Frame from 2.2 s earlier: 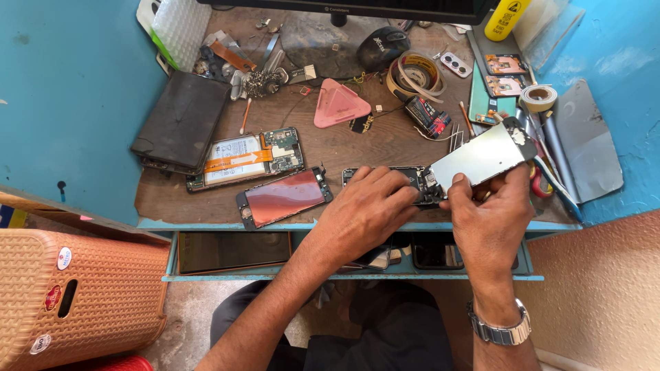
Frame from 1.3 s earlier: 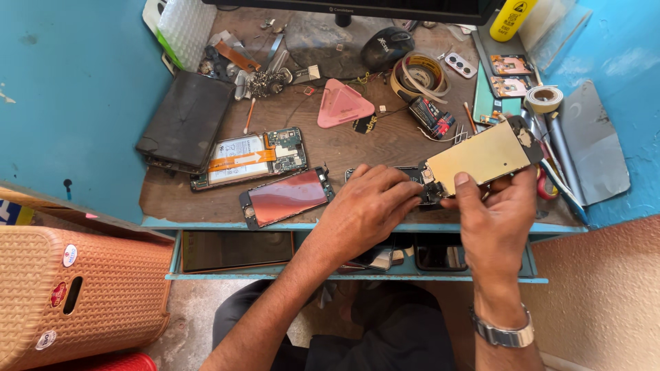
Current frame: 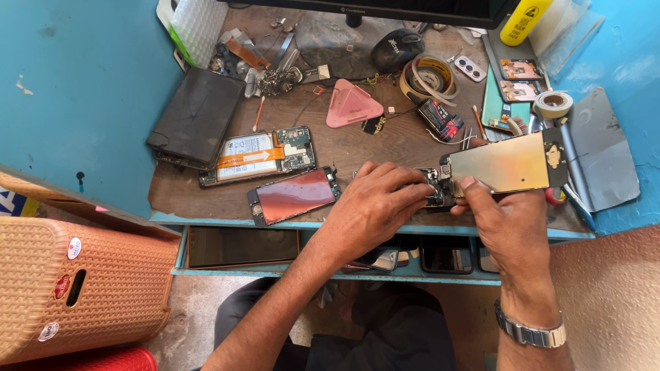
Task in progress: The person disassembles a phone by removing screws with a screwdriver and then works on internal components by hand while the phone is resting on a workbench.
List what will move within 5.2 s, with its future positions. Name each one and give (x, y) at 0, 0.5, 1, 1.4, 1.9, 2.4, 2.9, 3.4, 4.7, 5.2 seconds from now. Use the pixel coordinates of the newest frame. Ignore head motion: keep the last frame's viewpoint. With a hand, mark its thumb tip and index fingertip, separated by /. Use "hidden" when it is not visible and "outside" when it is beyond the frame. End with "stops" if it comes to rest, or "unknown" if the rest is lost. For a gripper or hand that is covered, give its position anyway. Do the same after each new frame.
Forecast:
phone display panel with metal backplate: (502, 165) (493, 166) (487, 160) (491, 160) (500, 166) (494, 171) (491, 173) (485, 176) (472, 177) (471, 176)
left hand: (419, 210)/(429, 189) (405, 204)/(425, 187) (405, 206)/(422, 196) (404, 207)/(423, 190) (430, 217)/(440, 177) (424, 210)/(422, 194) (419, 208)/(421, 182) (422, 212)/(420, 186) (411, 205)/(413, 182) (409, 198)/(419, 175)
right hand: (466, 175)/(472, 148) (459, 179)/(467, 154) (456, 179)/(464, 155) (459, 178)/(464, 155) (468, 179)/(473, 149) (466, 183)/(465, 157) (469, 181)/(465, 152) (456, 184)/(470, 151) (462, 187)/(456, 178) (462, 187)/(455, 178)

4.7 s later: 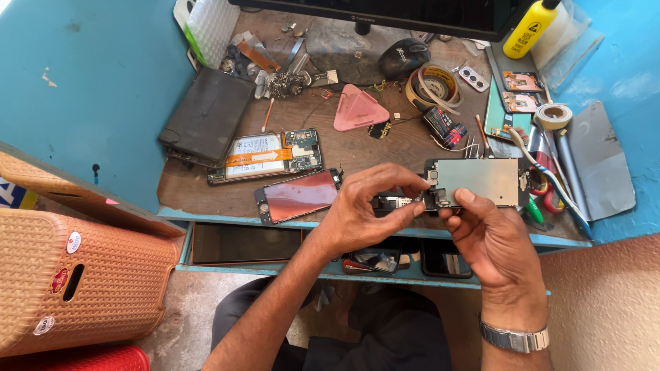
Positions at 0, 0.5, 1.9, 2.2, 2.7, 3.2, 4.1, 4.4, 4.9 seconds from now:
phone display panel with metal backplate: (476, 183) (475, 182) (481, 192) (493, 185) (482, 177) (483, 171) stops
left hand: (418, 208)/(421, 186) (416, 201)/(427, 180) (421, 209)/(434, 186) (416, 197)/(423, 178) (414, 213)/(427, 200) (417, 217)/(429, 203) (416, 217)/(428, 204) (416, 217)/(428, 203) (418, 217)/(433, 198)
right hand: (467, 193)/(461, 184) (467, 193)/(460, 184) (438, 201)/(447, 184) (449, 192)/(457, 181) (449, 195)/(467, 212) (450, 193)/(464, 201) (449, 193)/(471, 211) (449, 193)/(459, 186) (449, 194)/(461, 194)

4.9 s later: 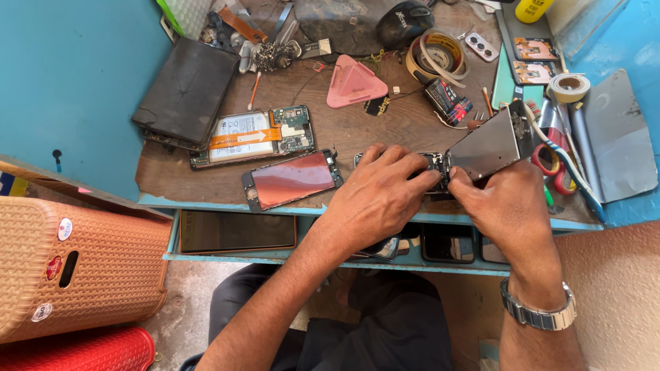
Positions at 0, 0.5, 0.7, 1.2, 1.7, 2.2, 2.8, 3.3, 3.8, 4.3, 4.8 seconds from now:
phone display panel with metal backplate: (489, 145) (485, 143) (480, 141) (475, 139) (472, 139) (466, 137) (467, 139) (469, 136) (479, 135) (522, 119) (500, 127)
opened black phone body: (433, 168) (433, 168) (433, 168) (433, 168) (433, 168) (433, 168) (433, 168) (433, 168) (433, 168) (419, 172) (420, 175)
left hand: (418, 198)/(434, 177) (416, 196)/(428, 180) (416, 197)/(428, 183) (420, 197)/(430, 176) (416, 201)/(426, 185) (417, 200)/(427, 185) (418, 201)/(427, 185) (417, 200)/(425, 184) (413, 195)/(430, 168) (422, 193)/(418, 152) (425, 199)/(422, 156)
right hand: (452, 173)/(464, 172) (452, 172)/(468, 172) (450, 171)/(463, 167) (449, 167)/(465, 151) (445, 166)/(464, 137) (446, 170)/(463, 134) (444, 172)/(465, 135) (446, 170)/(463, 145) (450, 169)/(462, 154) (499, 148)/(503, 159) (469, 157)/(479, 170)

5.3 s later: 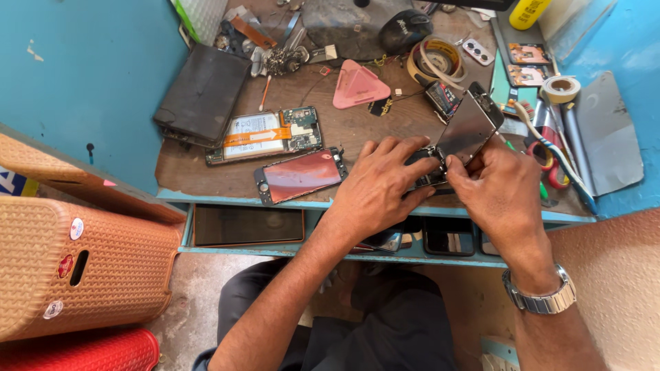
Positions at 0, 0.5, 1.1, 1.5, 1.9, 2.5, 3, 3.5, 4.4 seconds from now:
phone display panel with metal backplate: (469, 127) (472, 135) (462, 146) (469, 133) (480, 129) stops

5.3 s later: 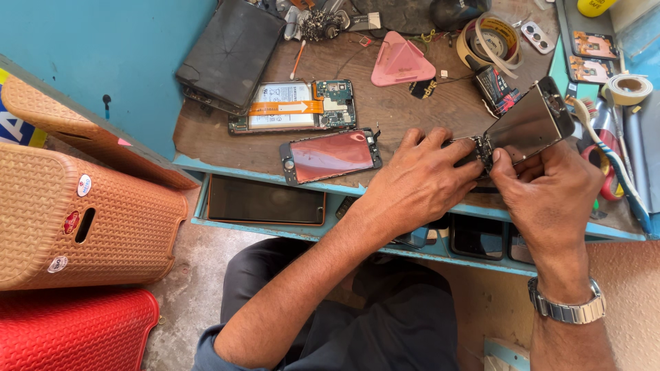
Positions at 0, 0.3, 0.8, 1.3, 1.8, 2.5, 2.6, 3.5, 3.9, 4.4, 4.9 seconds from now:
phone display panel with metal backplate: (527, 124) (527, 123) (536, 120) (553, 118) (583, 114) (588, 127) (570, 130) (545, 125) (538, 126) (554, 128) (545, 127)
opened black phone body: (469, 157) (470, 156) (472, 157) (485, 164) (485, 164) (485, 164) (485, 164) (474, 136) (472, 134) (478, 137) (482, 134)
left hand: (471, 188)/(476, 169) (470, 190)/(475, 167) (471, 189)/(474, 170) (484, 156)/(492, 110) (507, 152)/(515, 123) (482, 147)/(501, 116) (458, 169)/(485, 146) (468, 185)/(466, 171) (466, 181)/(471, 165) (461, 186)/(472, 169) (465, 185)/(483, 160)
right hand: (498, 151)/(509, 150) (499, 152)/(508, 151) (500, 152)/(514, 147) (512, 150)/(537, 138) (534, 147)/(550, 131) (511, 155)/(517, 149) (506, 156)/(515, 148) (490, 158)/(506, 142) (488, 159)/(505, 144) (499, 159)/(510, 153) (497, 160)/(508, 160)

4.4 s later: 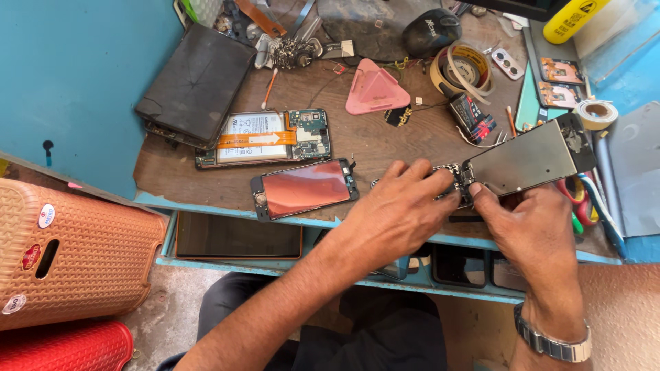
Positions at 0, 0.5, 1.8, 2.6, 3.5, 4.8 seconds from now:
phone display panel with metal backplate: (527, 159) (519, 157) (517, 157) (513, 156) (505, 156) (512, 156)
opened black phone body: (448, 182) (452, 180) (450, 195) (452, 198) (460, 200) (453, 200)
left hand: (438, 219)/(448, 202) (441, 218)/(459, 193) (445, 216)/(475, 186) (450, 217)/(448, 206) (445, 221)/(447, 200) (443, 221)/(443, 212)
right hand: (475, 189)/(486, 182) (474, 189)/(485, 189) (485, 183)/(487, 207) (475, 203)/(485, 195) (463, 197)/(477, 184) (463, 194)/(479, 193)

